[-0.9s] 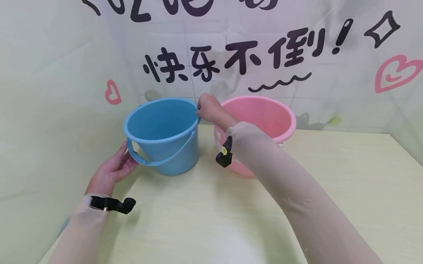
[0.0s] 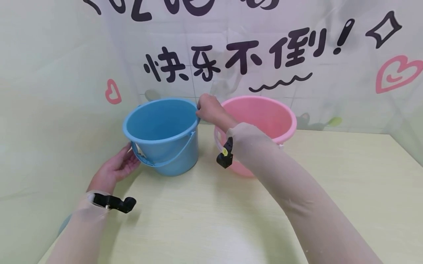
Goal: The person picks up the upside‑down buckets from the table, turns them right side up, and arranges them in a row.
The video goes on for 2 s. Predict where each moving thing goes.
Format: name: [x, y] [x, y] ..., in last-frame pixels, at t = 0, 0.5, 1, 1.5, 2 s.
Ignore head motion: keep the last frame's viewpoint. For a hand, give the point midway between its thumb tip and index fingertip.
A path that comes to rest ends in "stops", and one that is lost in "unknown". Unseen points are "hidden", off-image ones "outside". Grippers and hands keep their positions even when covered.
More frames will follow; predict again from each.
left hand: [128, 146] [122, 144] [110, 134] [106, 113] unknown
right hand: [193, 115] [193, 114] [200, 110] [225, 102] unknown

